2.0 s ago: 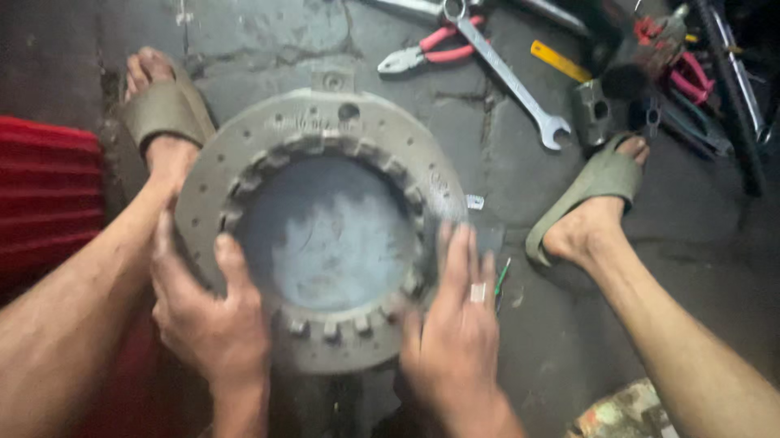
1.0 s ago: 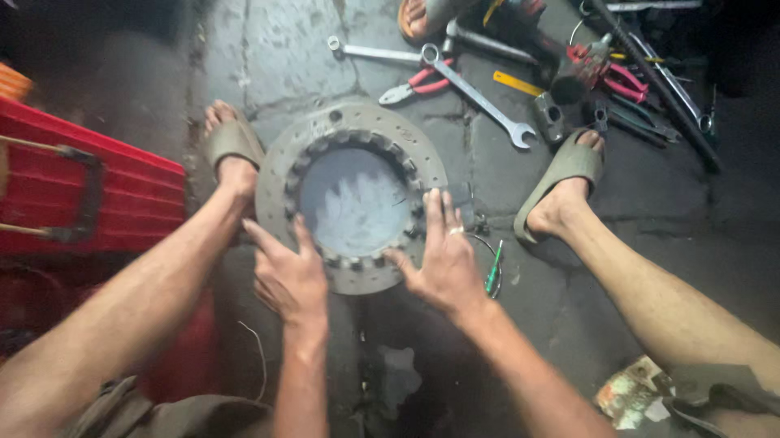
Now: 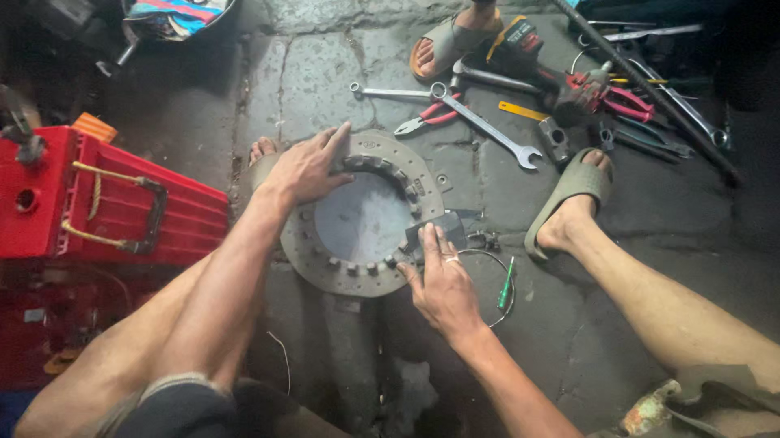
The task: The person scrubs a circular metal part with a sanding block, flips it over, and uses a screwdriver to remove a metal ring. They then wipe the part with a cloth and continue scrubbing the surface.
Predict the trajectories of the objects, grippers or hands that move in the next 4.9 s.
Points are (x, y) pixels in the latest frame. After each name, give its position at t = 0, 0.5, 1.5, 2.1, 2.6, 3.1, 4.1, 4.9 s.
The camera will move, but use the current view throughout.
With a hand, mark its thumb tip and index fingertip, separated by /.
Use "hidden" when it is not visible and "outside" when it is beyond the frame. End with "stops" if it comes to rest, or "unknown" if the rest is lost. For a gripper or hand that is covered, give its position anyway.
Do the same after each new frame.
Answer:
circular toothed metal plate: (361, 213) (347, 222) (343, 219) stops
dark gray sanding pad: (435, 232) (425, 200) (411, 213) (414, 211) (398, 166) (390, 158) (400, 257) (402, 274)
left hand: (350, 180)/(343, 119) (319, 194)/(283, 147) (311, 196)/(266, 154) (309, 194)/(267, 155) (308, 193)/(265, 155) (307, 194)/(266, 154) (305, 193)/(264, 153) (308, 191)/(271, 152)
right hand: (398, 267)/(431, 223) (391, 248)/(416, 207) (375, 235)/(407, 189) (380, 230)/(408, 185) (373, 217)/(395, 170) (370, 208)/(390, 161) (395, 304)/(395, 244) (412, 271)/(388, 258)

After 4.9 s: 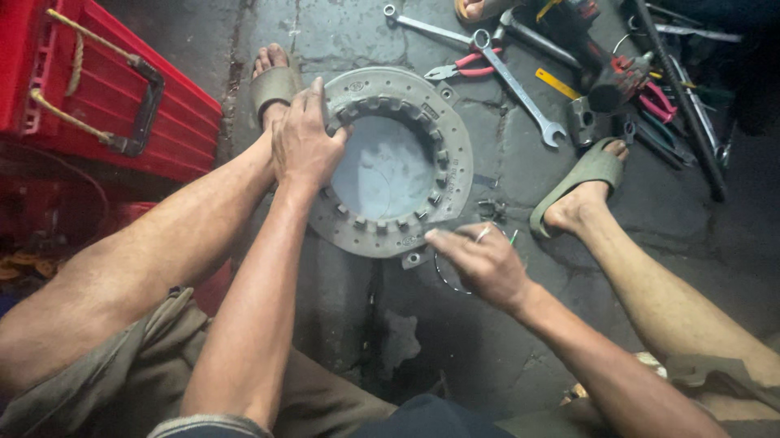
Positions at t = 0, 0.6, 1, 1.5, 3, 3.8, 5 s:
dark gray sanding pad: (448, 241) (440, 228) (472, 194) (446, 232) (490, 160) (457, 215) (488, 144)
right hand: (458, 239)/(438, 221) (439, 256)/(420, 237) (463, 233)/(444, 219) (457, 236)/(442, 224) (483, 201)/(462, 189) (479, 222)/(455, 216) (489, 182)/(474, 172)

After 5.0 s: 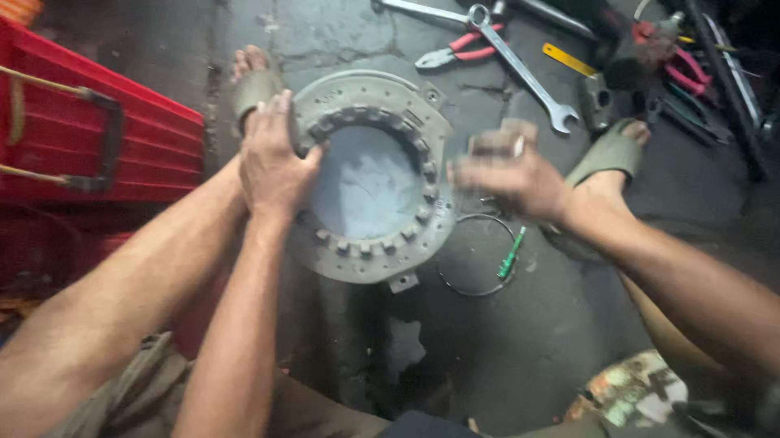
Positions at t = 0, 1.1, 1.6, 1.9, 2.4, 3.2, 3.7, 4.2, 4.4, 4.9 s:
dark gray sanding pad: (473, 164) (458, 226) (457, 230) (464, 205) (456, 242) (423, 266) (391, 277) (408, 277) (355, 278) (323, 279)
right hand: (475, 205)/(458, 196) (468, 231)/(445, 224) (474, 239)/(449, 241) (469, 222)/(450, 213) (472, 252)/(448, 250) (435, 286)/(415, 267) (400, 310)/(377, 281) (392, 304)/(379, 275) (363, 304)/(350, 273) (330, 300)/(317, 271)

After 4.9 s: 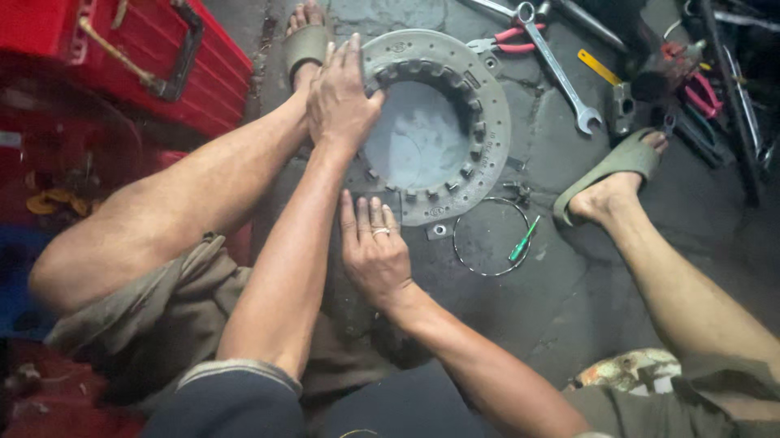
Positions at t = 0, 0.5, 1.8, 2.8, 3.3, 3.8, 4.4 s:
dark gray sanding pad: (374, 206) (368, 195) (331, 159) (323, 170) (325, 150) (314, 102) (313, 147)
left hand: (379, 92)/(351, 31) (386, 89)/(349, 19) (354, 47)/(355, 17) (344, 33)/outside (352, 61)/(344, 14) (355, 33)/(353, 8) (344, 51)/(339, 23)
right hand: (376, 229)/(373, 194) (369, 228)/(368, 191) (345, 204)/(324, 174) (331, 185)/(309, 149) (330, 179)/(310, 145) (315, 159)/(312, 129) (310, 156)/(303, 113)

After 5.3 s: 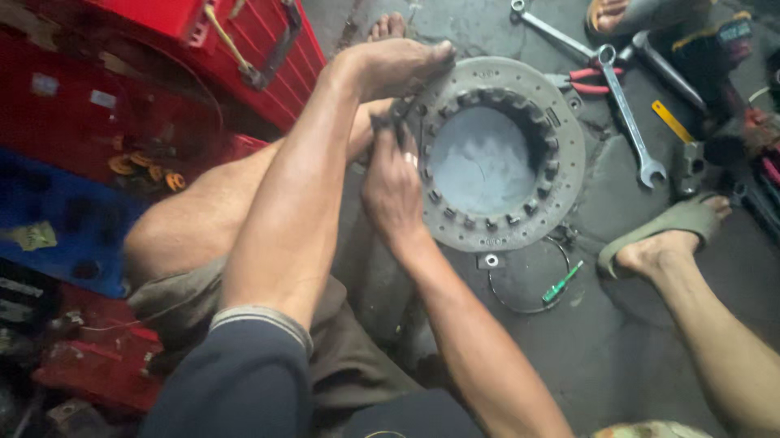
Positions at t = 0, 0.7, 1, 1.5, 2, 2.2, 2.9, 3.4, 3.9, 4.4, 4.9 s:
dark gray sanding pad: (395, 119) (395, 156) (405, 110) (392, 140) (392, 161) (400, 102) (391, 182) (397, 204) (409, 218) (459, 247) (503, 275)
left hand: (383, 57)/(403, 21) (382, 46)/(413, 16) (387, 48)/(419, 19) (390, 48)/(420, 14) (387, 51)/(407, 19) (382, 45)/(396, 7) (386, 55)/(413, 32) (375, 49)/(413, 17) (384, 57)/(406, 29) (399, 51)/(421, 27) (407, 59)/(405, 25)
right hand: (385, 157)/(387, 128) (388, 165)/(391, 134) (385, 156)/(392, 122) (385, 167)/(389, 129) (385, 175)/(385, 142) (388, 149)/(391, 114) (386, 198)/(385, 167) (398, 221)/(390, 190) (412, 246)/(407, 211) (449, 270)/(450, 236) (521, 290)/(522, 271)

